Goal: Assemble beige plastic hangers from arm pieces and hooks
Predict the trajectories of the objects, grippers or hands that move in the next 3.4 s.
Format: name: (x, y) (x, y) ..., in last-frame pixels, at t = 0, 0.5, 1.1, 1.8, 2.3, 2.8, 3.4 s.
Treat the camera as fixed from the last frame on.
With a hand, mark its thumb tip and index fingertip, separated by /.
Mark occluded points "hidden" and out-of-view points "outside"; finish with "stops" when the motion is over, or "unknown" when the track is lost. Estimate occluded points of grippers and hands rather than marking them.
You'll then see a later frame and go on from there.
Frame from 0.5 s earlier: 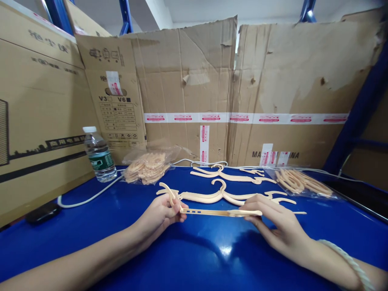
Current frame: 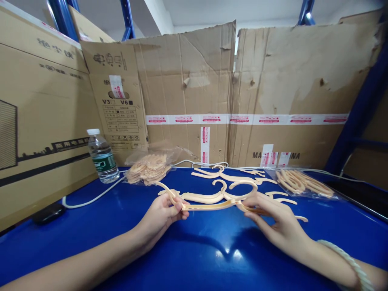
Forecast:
beige plastic hanger: (234, 202) (235, 183) (225, 202) (226, 198) stops
left hand: (190, 203)/(180, 204) (200, 223)/(200, 229) (203, 242)/(212, 227) (199, 234)/(203, 215) (197, 231)/(203, 216) (197, 233)/(203, 219) (199, 235)/(205, 220)
right hand: (249, 213)/(241, 209) (246, 200)/(243, 196) (246, 208)/(240, 211) (249, 204)/(240, 205) (246, 215)/(234, 214) stops

